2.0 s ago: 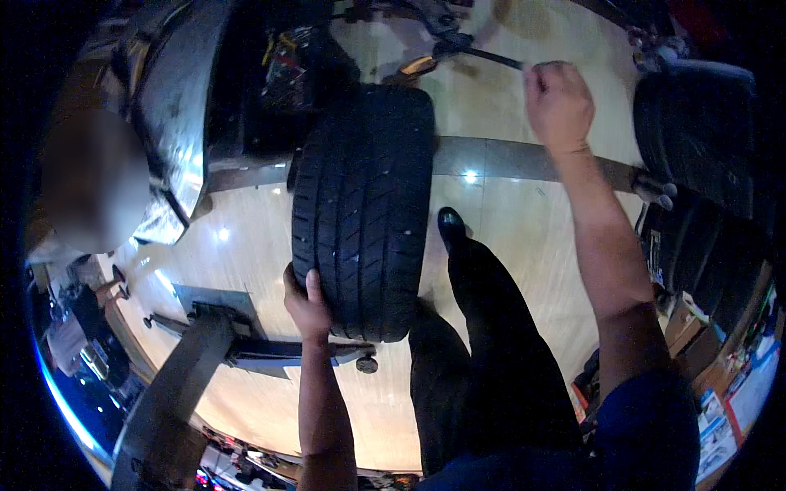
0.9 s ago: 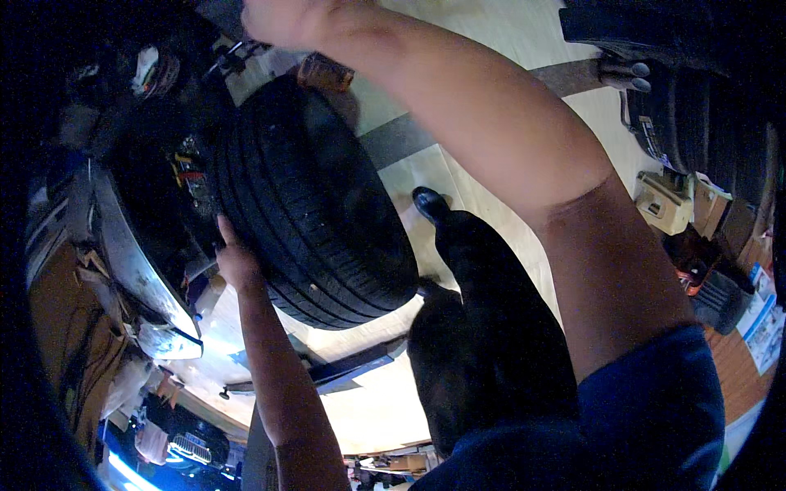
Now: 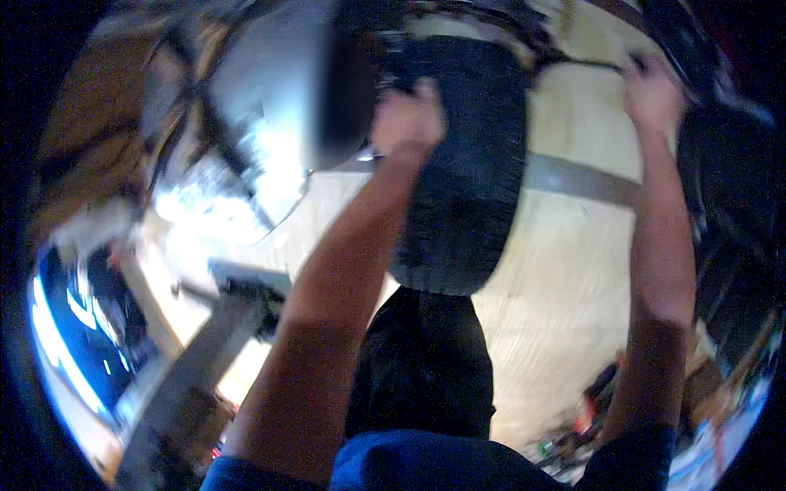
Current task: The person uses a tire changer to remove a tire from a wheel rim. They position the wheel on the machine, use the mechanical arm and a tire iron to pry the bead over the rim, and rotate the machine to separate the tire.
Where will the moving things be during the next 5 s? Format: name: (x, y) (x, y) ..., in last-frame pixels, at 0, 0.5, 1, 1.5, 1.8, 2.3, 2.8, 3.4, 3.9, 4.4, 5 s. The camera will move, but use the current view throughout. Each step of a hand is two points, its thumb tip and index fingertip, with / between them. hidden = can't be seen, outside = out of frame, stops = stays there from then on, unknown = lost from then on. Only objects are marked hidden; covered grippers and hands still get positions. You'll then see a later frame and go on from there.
black tire on wheel rim: (464, 162) (467, 165) (453, 167) (450, 166) (452, 164) (458, 168) (446, 167) (432, 166) (425, 169) (407, 180) (441, 188)
bead breaker arm with orange blade and ball-knob lever: (547, 54) (559, 64) (527, 85) (523, 88) (527, 87) (528, 89) (528, 86) (519, 11) (515, 17) (525, 74) (515, 83)
left hand: (425, 86)/(393, 105) (432, 97)/(401, 115) (416, 87)/(397, 67) (413, 96)/(394, 74) (416, 89)/(397, 67) (418, 93)/(400, 71) unknown
right hand: (626, 59)/(636, 51) (628, 72)/(626, 66) (613, 53)/(605, 49) (610, 55)/(604, 53) (619, 60)/(611, 61) (611, 61)/(610, 56) (619, 64)/(614, 61) (604, 62)/(597, 63) (582, 63)/(575, 70) (560, 68)/(551, 72) (533, 61)/(533, 68)

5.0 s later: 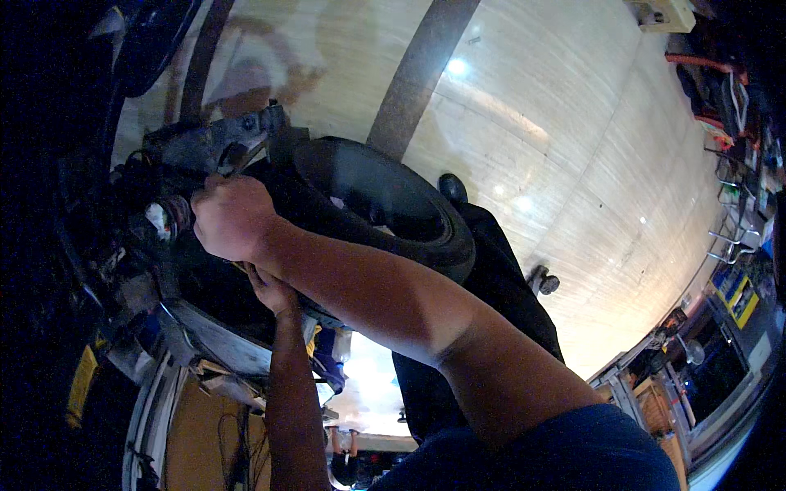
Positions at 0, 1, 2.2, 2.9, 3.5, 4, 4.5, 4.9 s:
black tire on wheel rim: (362, 227) (348, 237) (385, 249) (425, 277) (379, 253) (364, 248) (360, 255) (377, 243)
bead breaker arm with orange blade and ball-knob lever: (278, 130) (269, 139) (256, 110) (272, 146) stops
left hand: (256, 260)/(247, 258) (263, 256)/(249, 256) (405, 339)/(386, 336) (391, 311)/(402, 309) (394, 346)/(395, 339) (359, 326)/(364, 319) (361, 324)/(365, 317) (394, 329)/(388, 329)
right hand: (203, 226)/(213, 212) (187, 139)/(197, 125) (196, 33)/(218, 31) (433, 233)/(437, 243) (427, 229)/(429, 242) (349, 178)/(361, 179) (366, 209)/(374, 218) (331, 191)/(342, 142)

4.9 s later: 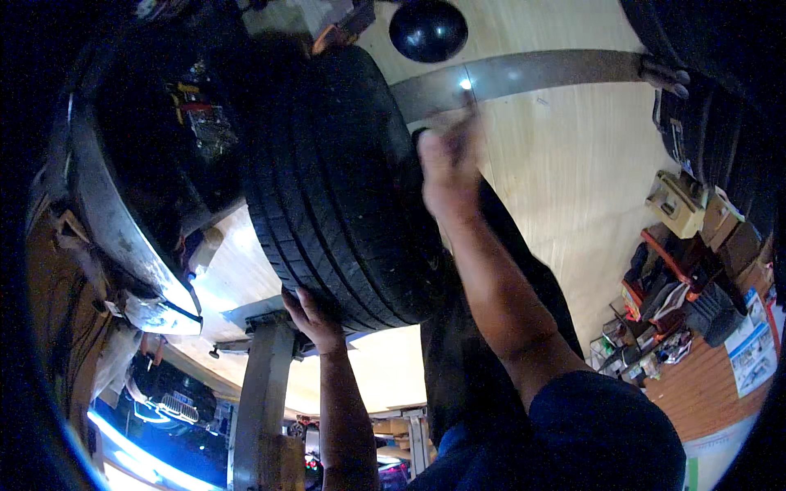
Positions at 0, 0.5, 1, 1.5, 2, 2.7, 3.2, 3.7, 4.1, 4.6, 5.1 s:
black tire on wheel rim: (341, 190) (343, 187) (329, 154) (337, 137) (334, 137) (328, 143) (332, 148) (336, 150) (334, 152) (327, 148) (312, 151)
bead breaker arm with orange blade and ball-knob lever: (356, 17) outside outside outside outside outside outside outside outside outside outside
left hand: (303, 292)/(289, 284) (307, 294)/(284, 279) (228, 163)/(222, 166) (237, 93)/(230, 111) (245, 72)/(233, 96) (235, 98)/(212, 117) (232, 103)/(211, 120) (234, 107)/(216, 123) (228, 108)/(210, 123) stops

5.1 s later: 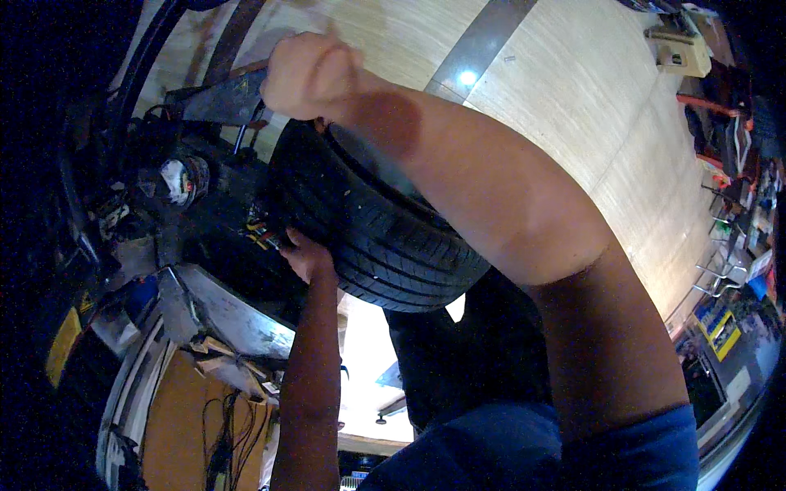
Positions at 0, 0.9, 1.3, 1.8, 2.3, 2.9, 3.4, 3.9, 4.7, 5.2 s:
black tire on wheel rim: (368, 221) (383, 236) (386, 211) (374, 211) (379, 211) (407, 229) (443, 277) (473, 279) (423, 236) (413, 232)
bead breaker arm with orange blade and ball-knob lever: (252, 98) (230, 122) (339, 107) (327, 103) (324, 98) (328, 76) (322, 134) (331, 140) (331, 140) (321, 114)
left hand: (291, 227)/(287, 241) (283, 223)/(273, 237) (284, 213)/(272, 223) (277, 231)/(264, 233) (288, 241)/(284, 245) (381, 300)/(362, 298) (444, 371)/(436, 364) (437, 299)/(441, 302) (429, 321)/(419, 309) (411, 310)/(399, 307)
right hand: (294, 100)/(300, 82) (265, 148)/(268, 133) (275, 75)/(292, 74) (254, 80)/(268, 65) (272, 59)/(286, 46) outside (333, 116)/(334, 105) (468, 228)/(467, 234) (457, 197)/(460, 195) (285, 30)/(297, 18)

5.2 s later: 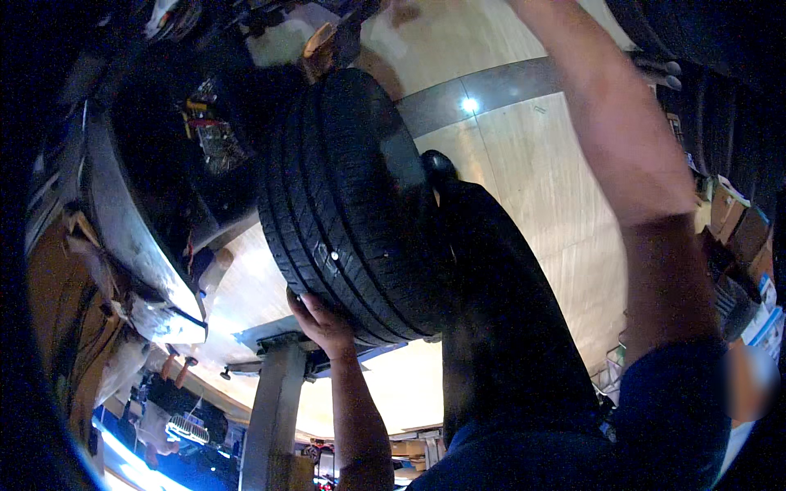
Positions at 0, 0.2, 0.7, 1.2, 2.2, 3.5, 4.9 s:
black tire on wheel rim: (351, 209) (349, 209) (337, 217) (338, 171) (336, 158) (337, 166) (338, 166)
bead breaker arm with orange blade and ball-knob lever: (341, 27) (349, 23) (366, 13) outside outside (372, 6) (373, 2)
left hand: (307, 296)/(293, 284) (305, 302)/(290, 288) (293, 311)/(285, 298) (235, 186)/(237, 202) (248, 116)/(243, 141) (228, 140)/(219, 120) (234, 145)/(233, 121)

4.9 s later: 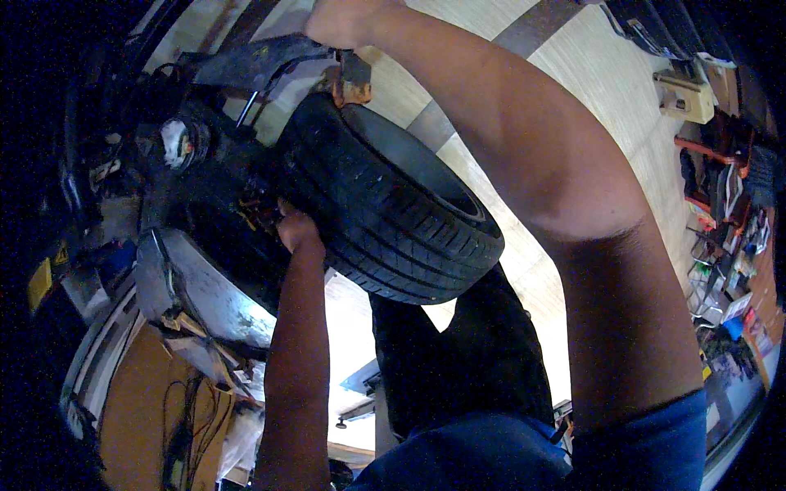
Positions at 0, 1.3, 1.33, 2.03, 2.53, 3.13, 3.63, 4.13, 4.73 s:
black tire on wheel rim: (387, 203) (386, 206) (386, 206) (371, 217) (369, 207) (386, 199) (405, 216) (419, 232) (465, 271)
bead breaker arm with orange blade and ball-knob lever: (351, 69) (333, 91) (334, 90) (346, 94) (339, 86) (353, 86) (352, 69) (349, 76) (355, 114)
left hand: (295, 217)/(286, 198) (285, 222)/(263, 216) (285, 220)/(263, 215) (276, 200)/(260, 189) (271, 212)/(259, 199) (288, 209)/(279, 218) (344, 260)/(338, 264) (407, 317)/(391, 314) (431, 337)/(421, 332)
right hand: (334, 31)/(342, 31) (273, 125)/(275, 125) (274, 124)/(276, 122) (304, 58)/(309, 54) (315, 36)/(326, 37) (345, 40)/(341, 21) outside outside (475, 241)/(470, 237)

